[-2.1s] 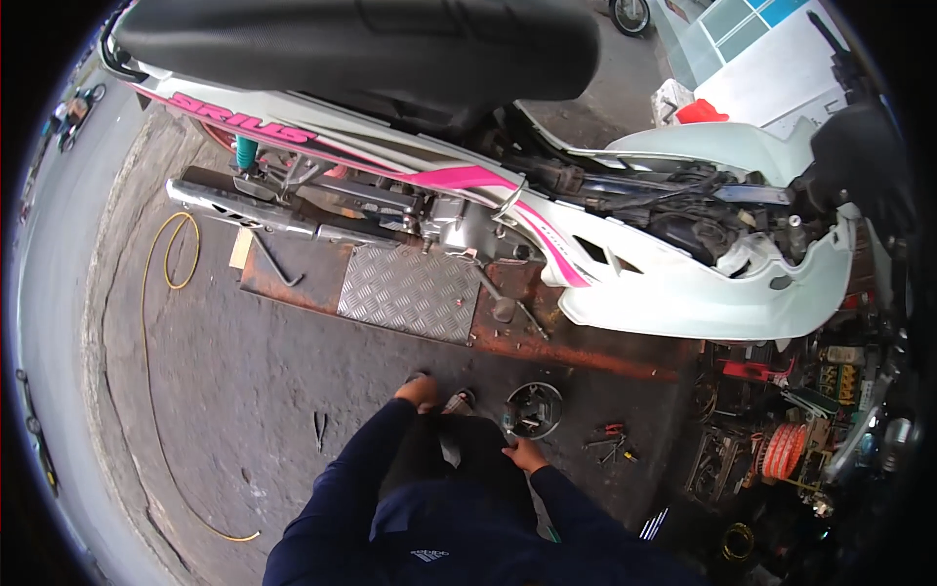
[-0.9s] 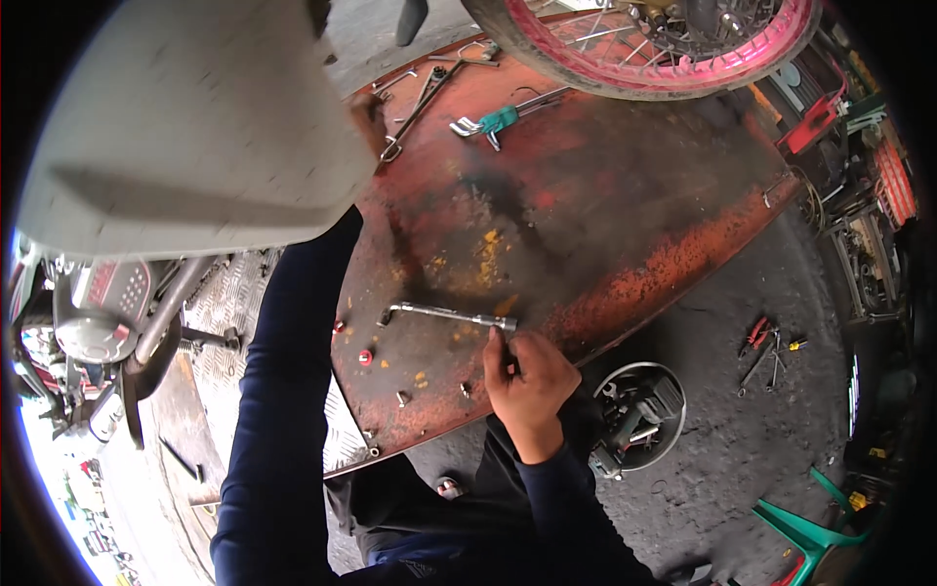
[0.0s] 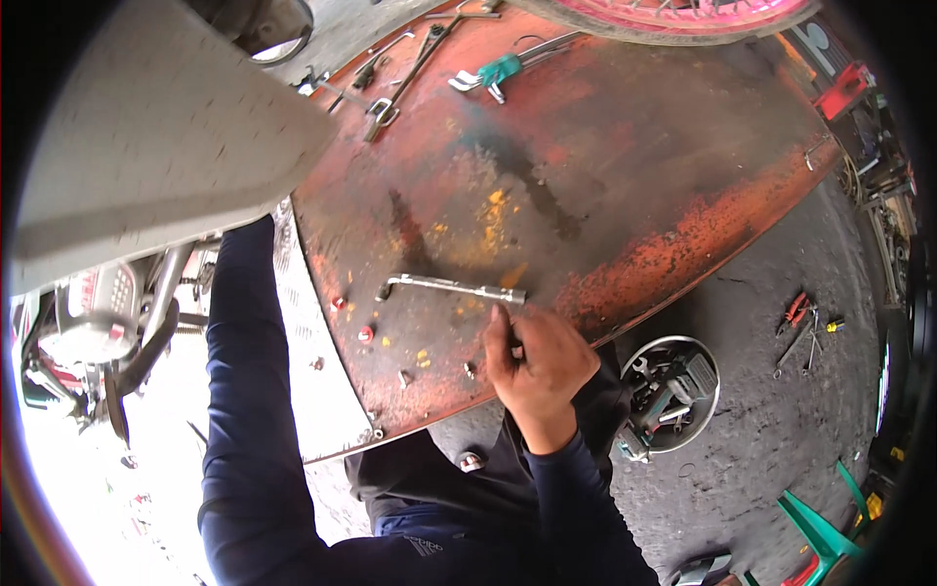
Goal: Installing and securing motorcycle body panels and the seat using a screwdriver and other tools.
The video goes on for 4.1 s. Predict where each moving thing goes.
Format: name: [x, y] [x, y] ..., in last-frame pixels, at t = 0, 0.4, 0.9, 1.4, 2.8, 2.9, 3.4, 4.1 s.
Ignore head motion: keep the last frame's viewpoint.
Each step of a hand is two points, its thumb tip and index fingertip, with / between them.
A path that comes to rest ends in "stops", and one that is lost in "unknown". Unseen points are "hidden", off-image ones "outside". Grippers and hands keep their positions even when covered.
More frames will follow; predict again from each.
long silver hex key: hidden hidden [428, 364] [466, 437] [246, 468] [235, 477] [100, 422] hidden
silver and red panel bolt: [318, 363] [318, 363] [318, 363] hidden [180, 456] [168, 464] [40, 365] hidden
left hand: [260, 153]/[267, 147] [237, 197]/[234, 194] [383, 383]/[394, 365] [334, 369]/[330, 342] [173, 447]/[190, 419] [162, 456]/[176, 422] unknown
right hand: [500, 311]/[522, 344] [514, 308]/[533, 341] [503, 312]/[522, 311] [494, 474]/[483, 466] [318, 499]/[316, 490] [308, 509]/[304, 497] [176, 547]/[161, 478] [39, 353]/[35, 307]

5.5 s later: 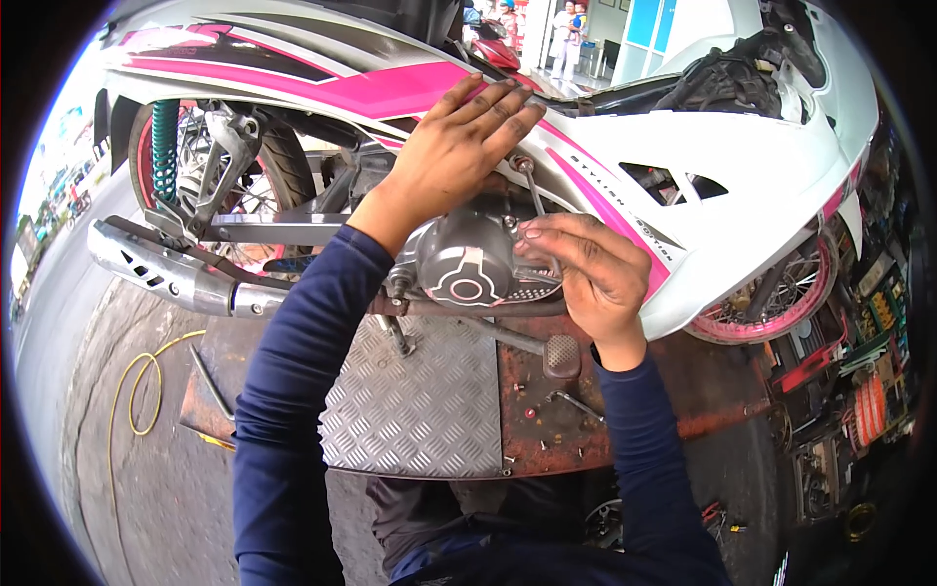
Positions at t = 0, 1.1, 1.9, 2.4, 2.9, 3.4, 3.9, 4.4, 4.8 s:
long silver hex key: [537, 202] [540, 234] [521, 194] [528, 230] [515, 225] [522, 228] [531, 230] [546, 204] [547, 228]
left hand: [503, 180]/[536, 114] [495, 172]/[534, 129] [498, 162]/[525, 131] [504, 163]/[525, 131] [502, 166]/[533, 137] [515, 174]/[555, 143] [455, 167]/[523, 88] [470, 165]/[524, 94] [482, 164]/[526, 94]
right hand: [551, 245]/[530, 232] [523, 228]/[529, 207] [506, 226]/[507, 211] [519, 210]/[519, 195] [521, 210]/[512, 197] [515, 248]/[527, 228] [521, 279]/[550, 274] [560, 200]/[532, 185] [572, 290]/[520, 224]

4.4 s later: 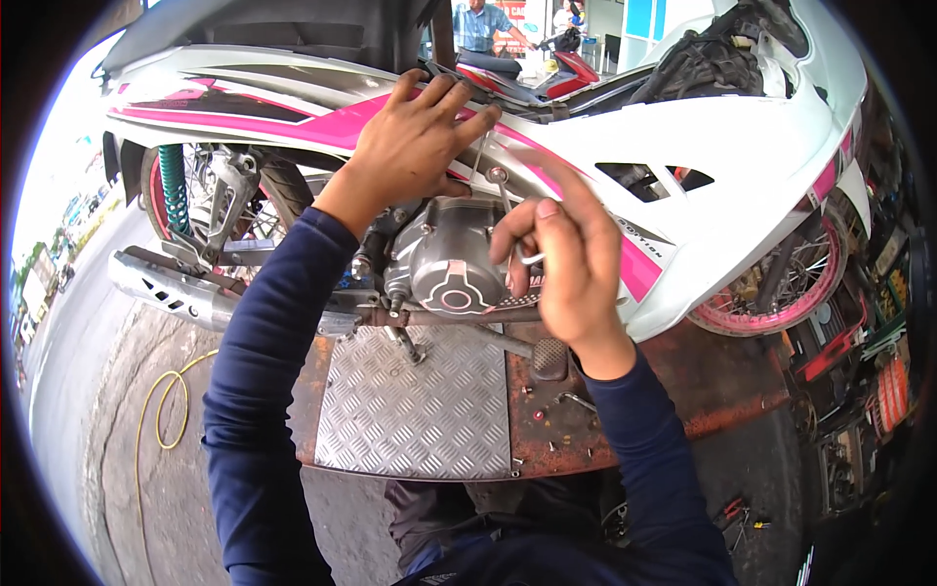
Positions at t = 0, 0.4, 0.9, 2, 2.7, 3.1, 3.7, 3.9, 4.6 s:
long silver hex key: [509, 217] [504, 242] [519, 231] [541, 256] [499, 217] [494, 213] [500, 215] [500, 219] [500, 210]
silver and red panel bolt: [496, 174] [484, 179] [481, 179] [483, 179] [477, 179] [482, 177] [481, 178] [479, 178] [487, 178]
right hand: [520, 212]/[497, 199] [530, 299]/[480, 240] [547, 236]/[539, 216] [545, 233]/[525, 220] [511, 280]/[505, 261] [516, 287]/[475, 273] [491, 283]/[497, 261] [524, 236]/[493, 226] [482, 260]/[500, 247]

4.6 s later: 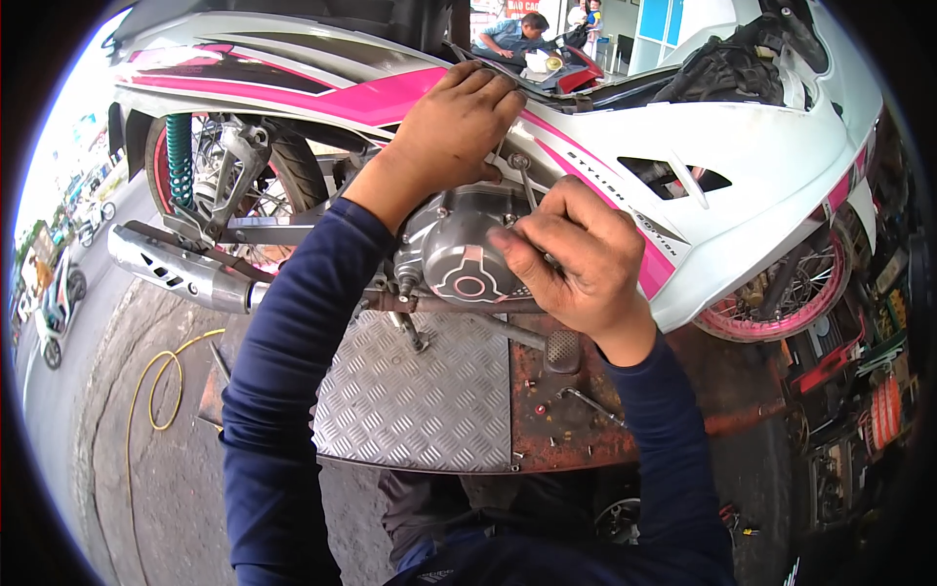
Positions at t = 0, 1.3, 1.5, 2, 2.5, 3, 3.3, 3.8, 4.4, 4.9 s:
long silver hex key: [530, 195] [518, 260] [535, 191] [520, 186] [518, 197] [515, 207] [537, 202] [508, 108] [515, 134] [582, 90]
left hand: [490, 162]/[524, 94] [485, 164]/[523, 96] [488, 164]/[528, 95] [487, 157]/[522, 95] [487, 142]/[523, 92] [493, 164]/[537, 117] [457, 212]/[475, 200] [478, 49]/[474, 48] [521, 56]/[516, 50] [554, 125]/[558, 106]
right hand: [509, 244]/[527, 232] [527, 283]/[526, 252] [515, 275]/[537, 266] [545, 232]/[505, 223] [556, 256]/[547, 226] [526, 247]/[548, 232] [583, 218]/[593, 189] [529, 175]/[531, 162] [522, 173]/[528, 166] [536, 167]/[536, 161]

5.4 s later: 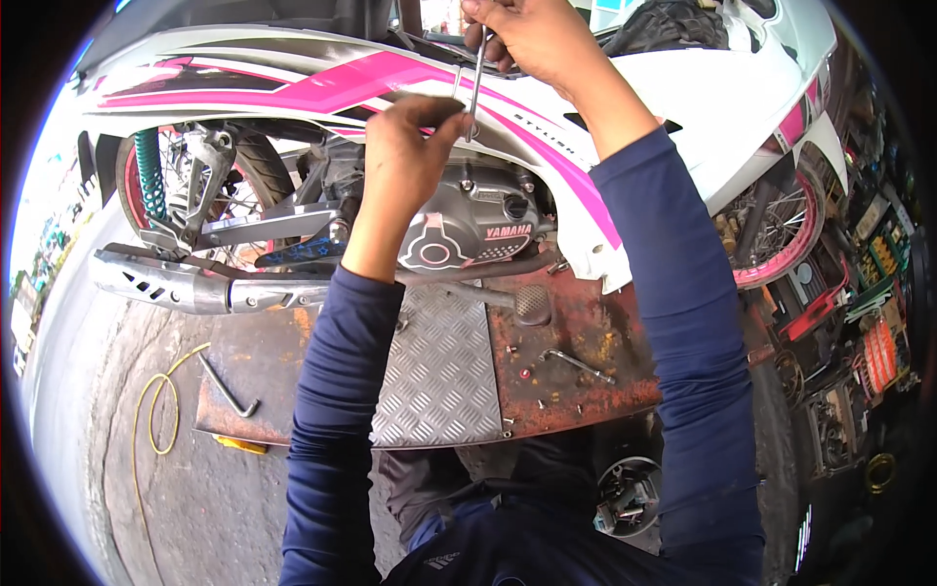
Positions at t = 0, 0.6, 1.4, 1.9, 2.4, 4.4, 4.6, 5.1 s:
long silver hex key: [477, 81] [468, 84] [521, 106] [462, 79] [434, 93] [451, 81] [470, 75] [325, 255]
left hand: [471, 118]/[461, 107] [477, 141]/[463, 139] [476, 139]/[462, 141] [474, 142]/[459, 139] [473, 142]/[458, 144] [473, 145]/[458, 129] [481, 138]/[466, 128] [387, 202]/[395, 190]
right hand: [471, 3]/[471, 26] [446, 7]/[458, 33] [566, 61]/[567, 62] [461, 16]/[457, 8] [396, 37]/[380, 30] [437, 6]/[431, 9] outside [246, 299]/[250, 251]

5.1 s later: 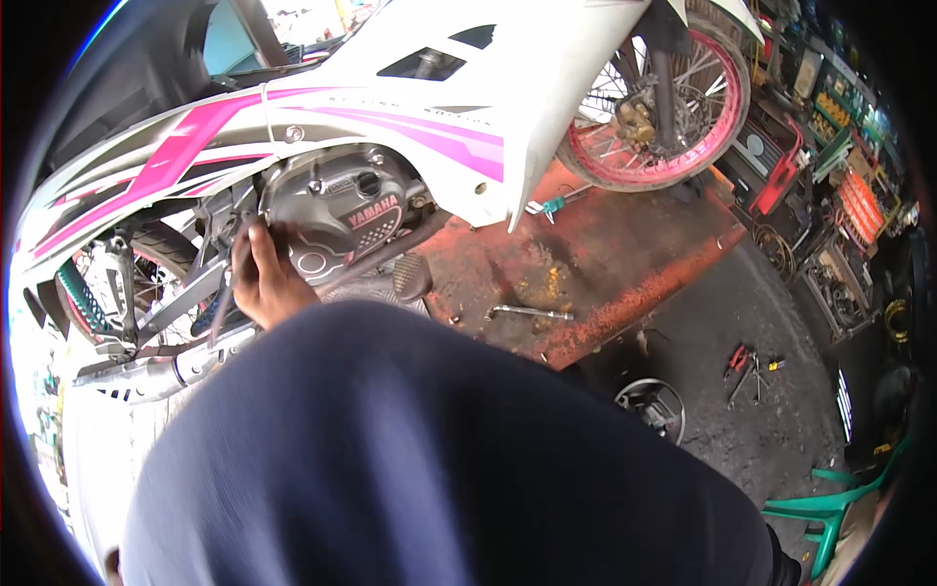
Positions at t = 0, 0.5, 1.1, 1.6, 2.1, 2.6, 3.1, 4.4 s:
long silver hex key: [223, 305] [351, 432] [577, 343] [517, 342] [511, 337] [520, 326] [519, 323] [515, 230]
red-headed panel bolt: [462, 343] [462, 343] [462, 343] [454, 313] [450, 317] [466, 294] [475, 294] [480, 196]
left hand: [255, 234]/[261, 219] [397, 439]/[409, 445] [515, 383]/[515, 361] [468, 310]/[477, 310] [467, 310]/[484, 310] [477, 288]/[493, 294] [474, 282]/[493, 287] [455, 202]/[469, 192]
right hand: [168, 371]/[156, 330] [371, 501]/[386, 493] [550, 365]/[540, 367] [543, 361]/[537, 370] [541, 362]/[538, 359] [543, 348]/[541, 348] [544, 345]/[541, 342] [532, 257]/[519, 265]

